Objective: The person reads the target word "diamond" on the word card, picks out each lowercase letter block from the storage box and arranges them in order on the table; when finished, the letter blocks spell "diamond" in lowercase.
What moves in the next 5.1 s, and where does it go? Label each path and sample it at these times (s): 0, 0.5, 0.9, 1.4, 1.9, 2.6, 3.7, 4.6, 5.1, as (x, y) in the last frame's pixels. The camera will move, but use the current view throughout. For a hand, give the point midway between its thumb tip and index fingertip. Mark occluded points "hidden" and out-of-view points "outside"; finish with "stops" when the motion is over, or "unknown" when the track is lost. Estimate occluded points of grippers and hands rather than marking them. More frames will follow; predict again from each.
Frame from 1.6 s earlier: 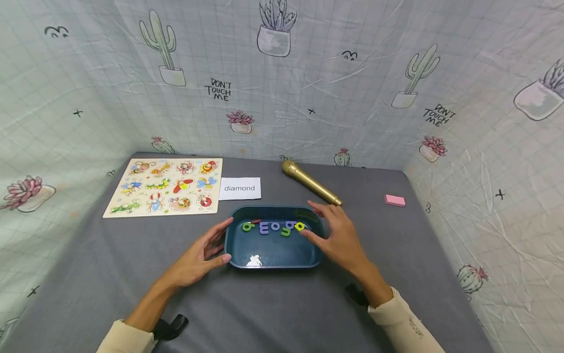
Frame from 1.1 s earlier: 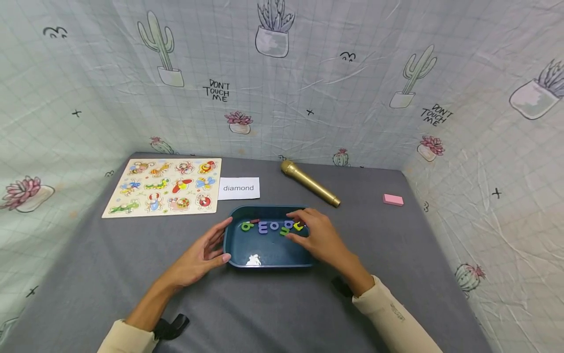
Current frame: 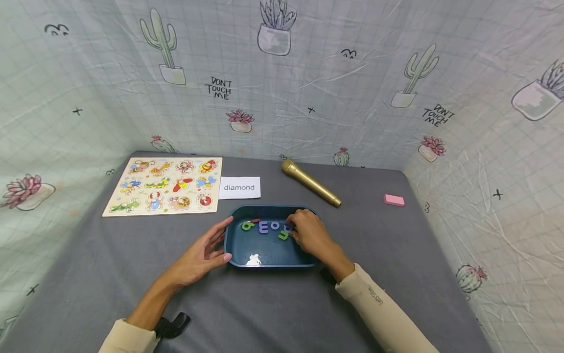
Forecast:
purple letter d block: (287, 226) (287, 230) (284, 230) (281, 228) (279, 228) (279, 232) (279, 233) (291, 224) (307, 217)
right hand: (287, 230) (283, 232) (280, 231) (279, 226) (275, 229) (277, 229) (274, 236) (288, 226) (304, 219)

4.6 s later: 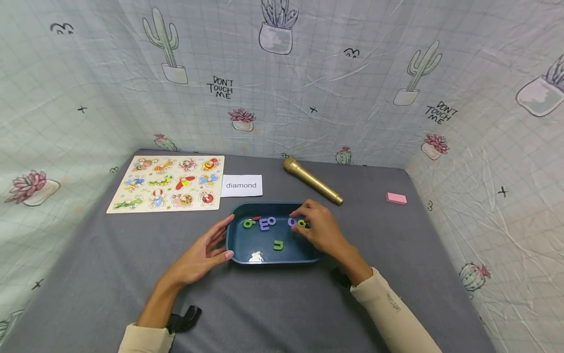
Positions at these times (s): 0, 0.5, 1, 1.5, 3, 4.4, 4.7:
purple letter d block: (292, 222) (308, 214) (323, 212) (335, 219) (339, 228) stops
right hand: (290, 224) (305, 216) (321, 214) (332, 220) (337, 227) (275, 222) (264, 224)

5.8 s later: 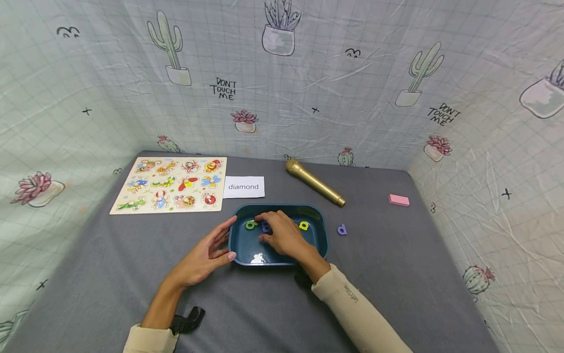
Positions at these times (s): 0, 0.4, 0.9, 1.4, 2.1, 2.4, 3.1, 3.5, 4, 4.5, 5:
red letter i block: (259, 222) (262, 227) (261, 231) (263, 232) (264, 234) (264, 234) (264, 231) (271, 225) (282, 223) (296, 218) (311, 217)
purple letter m block: (266, 227) (269, 232) hidden hidden hidden hidden hidden (275, 242) stops
right hand: (254, 229) (258, 231) (259, 238) (259, 236) (260, 237) (261, 238) (260, 232) (267, 228) (280, 225) (293, 221) (308, 219)

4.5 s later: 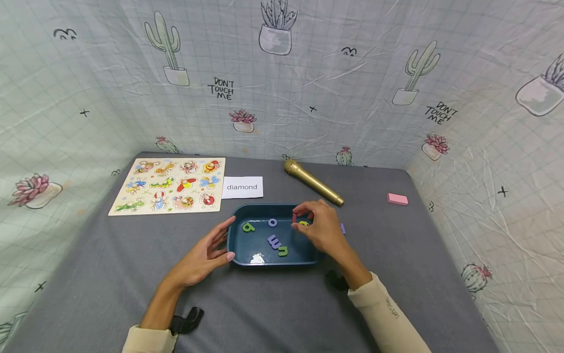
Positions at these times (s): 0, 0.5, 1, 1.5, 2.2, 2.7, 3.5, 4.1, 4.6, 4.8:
red letter i block: (294, 218) (310, 216) (324, 219) (338, 220) (348, 225) (349, 228) (349, 228) hidden hidden hidden
right hand: (291, 220) (307, 218) (323, 219) (336, 221) (347, 227) (349, 229) (347, 229) (347, 222) (328, 217) (317, 218)

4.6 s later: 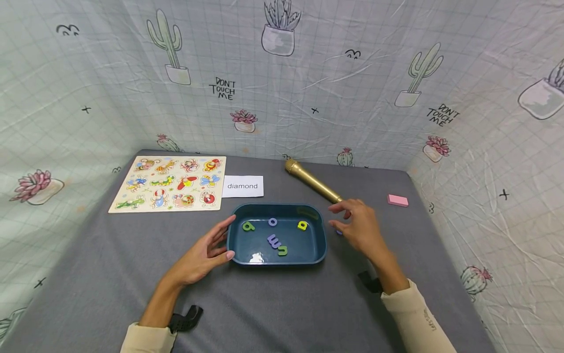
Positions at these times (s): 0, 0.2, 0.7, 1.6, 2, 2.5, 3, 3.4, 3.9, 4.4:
yellow letter a block: (302, 225) (302, 225) (302, 225) (302, 225) (301, 226) (295, 230) (292, 232) (287, 231) stops
right hand: (328, 217) (317, 219) (300, 224) (298, 226) (300, 224) (294, 229) (289, 235) (284, 233) stops

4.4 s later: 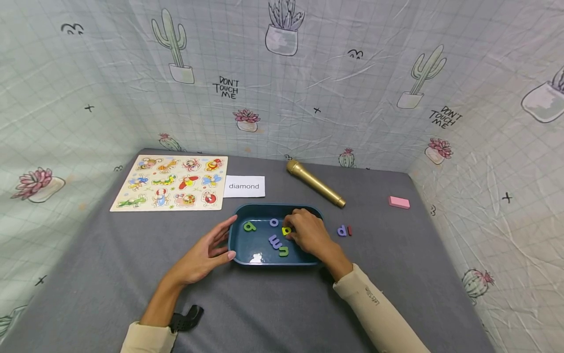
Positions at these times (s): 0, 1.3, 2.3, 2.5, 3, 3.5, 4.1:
yellow letter a block: (286, 230) (281, 227) (284, 234) (282, 234) (282, 231) (289, 226) (299, 221)
right hand: (283, 233) (277, 229) (281, 235) (281, 236) (279, 233) (287, 228) (297, 223)

